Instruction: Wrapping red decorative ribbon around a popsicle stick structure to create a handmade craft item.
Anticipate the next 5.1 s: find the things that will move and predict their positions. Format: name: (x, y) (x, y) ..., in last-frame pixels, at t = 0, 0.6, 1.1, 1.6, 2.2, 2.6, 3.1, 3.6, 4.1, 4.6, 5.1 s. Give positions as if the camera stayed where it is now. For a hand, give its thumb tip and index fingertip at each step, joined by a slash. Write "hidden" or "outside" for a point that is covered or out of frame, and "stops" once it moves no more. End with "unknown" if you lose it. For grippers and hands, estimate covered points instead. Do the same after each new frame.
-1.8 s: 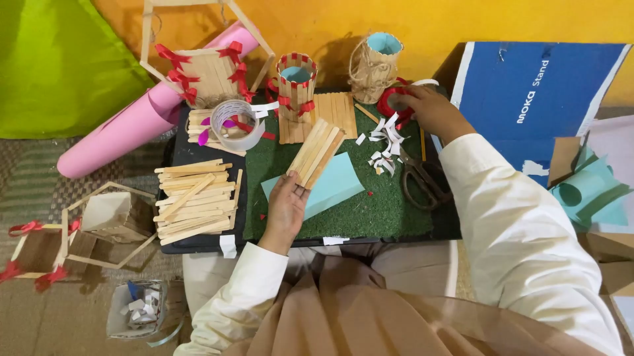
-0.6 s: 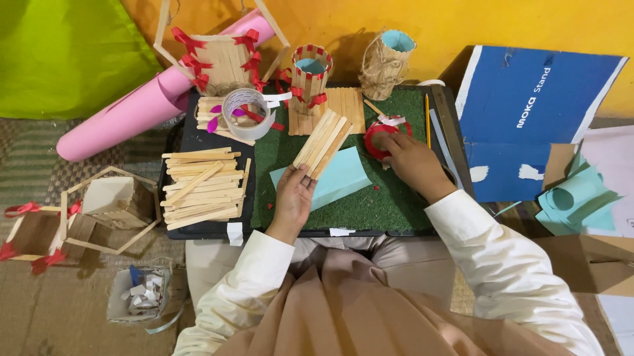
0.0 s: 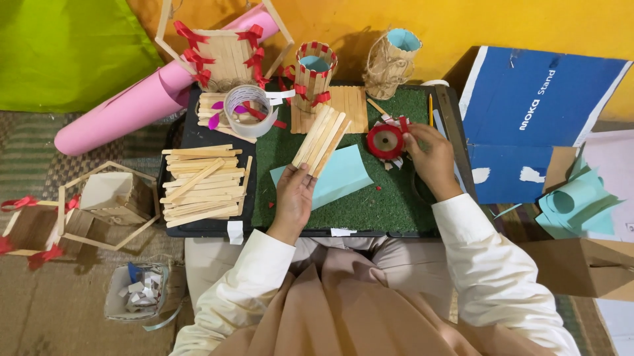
popsicle stick tube: (321, 141) (342, 103) (344, 114) (340, 117) (327, 110) (336, 135) (344, 139) stops
left hand: (307, 162)/(299, 168) (335, 134)/(332, 144) (325, 146)/(326, 137) (326, 154)/(325, 144) (306, 147)/(311, 146) (315, 155)/(320, 156) (282, 129)/(282, 124) (269, 111)/(263, 114) (269, 114)/(266, 113) (271, 112)/(266, 112) (298, 114)/(301, 106)
right hand: (404, 135)/(405, 131) (421, 110)/(419, 107) (341, 151)/(339, 159) (336, 155)/(336, 162) (389, 130)/(381, 130) (428, 155)/(428, 150) (437, 187)/(451, 182) (304, 119)/(300, 118) (278, 95)/(281, 100) (295, 143)/(288, 112) (342, 146)/(376, 110)

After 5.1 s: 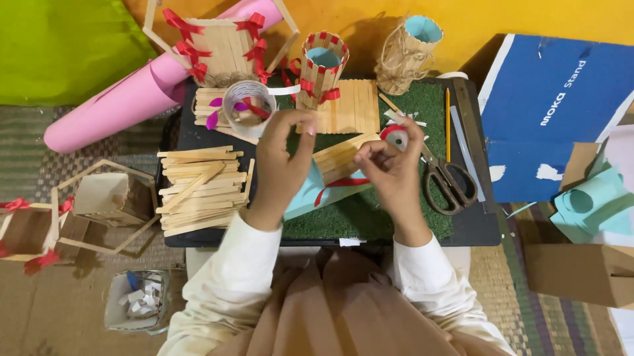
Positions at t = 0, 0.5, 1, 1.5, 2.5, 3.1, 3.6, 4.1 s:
left hand: (312, 126)/(315, 116) (331, 198)/(325, 187) (368, 168)/(358, 159) (355, 150)/(356, 148) (353, 169)/(355, 173) (357, 171)/(364, 171) stops
right hand: (359, 157)/(399, 119) (382, 166)/(407, 124) (379, 174)/(417, 132) (370, 161)/(410, 132) (370, 173)/(371, 172) (369, 170)/(369, 172) (370, 171)/(370, 172) (367, 167)/(368, 166)

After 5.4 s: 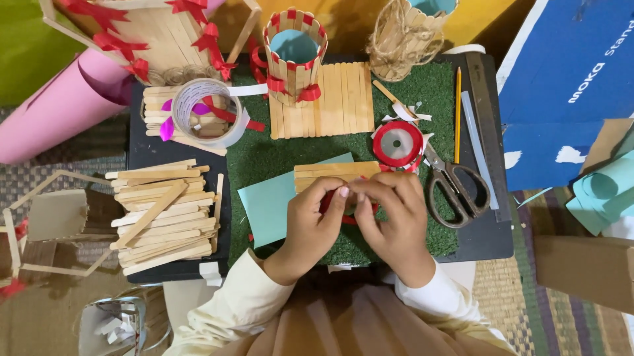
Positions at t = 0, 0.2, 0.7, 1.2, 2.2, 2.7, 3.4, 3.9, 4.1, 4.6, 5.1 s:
popsicle stick tube: (336, 171) (336, 171) (336, 171) (336, 171) (336, 171) (336, 171) (336, 171) (336, 171) (342, 184) (347, 174) (350, 141)
left hand: (342, 186)/(354, 192) (340, 189)/(354, 194) (340, 191)/(353, 187) (339, 192)/(355, 189) (342, 191)/(354, 184) (343, 192)/(359, 190) (344, 191)/(337, 168) (353, 209)/(339, 194) (315, 181)/(321, 177) (311, 177)/(307, 149) (319, 178)/(320, 152)
right hand: (361, 192)/(351, 185) (356, 187)/(351, 180) (359, 190)/(353, 186) (358, 189)/(354, 186) (359, 187)/(355, 185) (372, 184)/(370, 189) (465, 148)/(460, 131) (358, 213)/(353, 205) (396, 198)/(390, 196) (391, 178)/(393, 177) (372, 197)/(370, 196)

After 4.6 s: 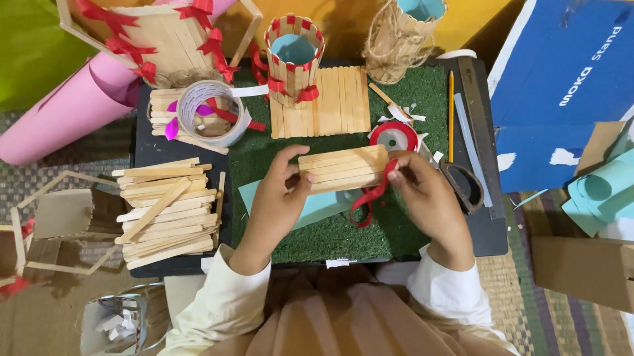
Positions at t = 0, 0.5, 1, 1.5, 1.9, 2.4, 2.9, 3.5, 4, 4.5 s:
popsicle stick tube: (344, 169) (347, 137) (349, 140) (357, 150) (352, 147) (352, 147) (354, 150) (344, 142) (346, 144) (333, 130)
left hand: (310, 175)/(306, 149) (318, 176)/(319, 151) (323, 187)/(326, 158) (328, 194)/(327, 162) (327, 193)/(324, 160) (323, 192)/(323, 160) (328, 189)/(324, 161) (316, 177)/(315, 156) (328, 180)/(317, 158) (304, 171)/(297, 154)
right hand: (388, 176)/(390, 175) (370, 194)/(368, 193) (342, 192)/(340, 189) (340, 191)/(363, 163) (341, 193)/(363, 163) (341, 194)/(362, 165) (338, 196)/(360, 169) (336, 192)/(353, 169) (333, 195)/(352, 169) (333, 188)/(361, 146)

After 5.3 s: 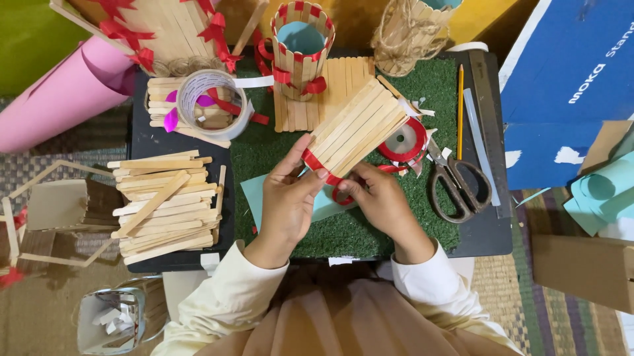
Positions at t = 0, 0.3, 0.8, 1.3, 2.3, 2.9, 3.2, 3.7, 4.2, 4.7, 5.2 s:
popsicle stick tube: (356, 128) (361, 126) (359, 123) (357, 125) (366, 129) (364, 129) (363, 128) (343, 119) (351, 122) (369, 134) (361, 124)
left hand: (326, 171)/(307, 136) (331, 173)/(330, 158) (320, 165)/(319, 151) (329, 168)/(315, 144) (337, 180)/(323, 151) (331, 173)/(324, 157) (339, 178)/(326, 150) (326, 170)/(307, 140) (323, 169)/(303, 135) (320, 174)/(320, 153) (335, 173)/(308, 134)
right hand: (337, 187)/(341, 178) (337, 188)/(341, 187) (340, 181)/(343, 179) (340, 180)/(341, 180) (342, 176)/(346, 177) (348, 182)/(349, 179) (345, 183)/(347, 181) (345, 187)/(351, 197) (346, 180)/(346, 185) (342, 181)/(350, 175) (345, 178)/(347, 175)

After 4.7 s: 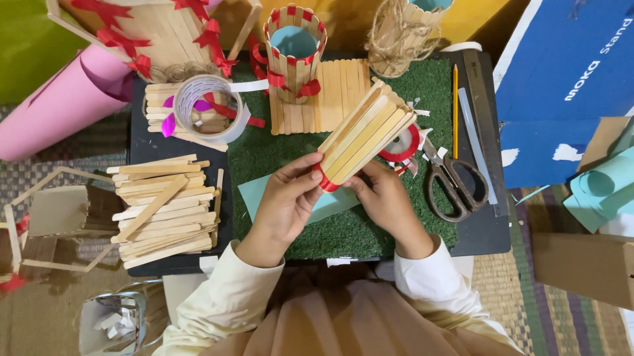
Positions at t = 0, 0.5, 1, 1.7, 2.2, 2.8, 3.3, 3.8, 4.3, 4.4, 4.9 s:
popsicle stick tube: (365, 135) (356, 126) (339, 119) (367, 143) (354, 125) (338, 117) (342, 119) (339, 116) (337, 119) (338, 120) (333, 138)
left hand: (317, 176)/(317, 155) (331, 174)/(304, 136) (312, 164)/(309, 150) (317, 170)/(322, 157) (329, 174)/(308, 145) (323, 168)/(318, 159) (323, 166)/(316, 154) (324, 166)/(314, 151) (325, 165)/(321, 150) (326, 166)/(322, 152) (320, 172)/(315, 153)
right hand: (339, 182)/(347, 177) (342, 179)/(344, 177) (342, 179)/(343, 185) (338, 192)/(344, 186) (342, 179)/(343, 170) (342, 180)/(341, 181) (342, 175)/(343, 179) (342, 171)/(344, 177) (397, 160)/(394, 148) (446, 165)/(440, 153) (471, 194)/(480, 186)

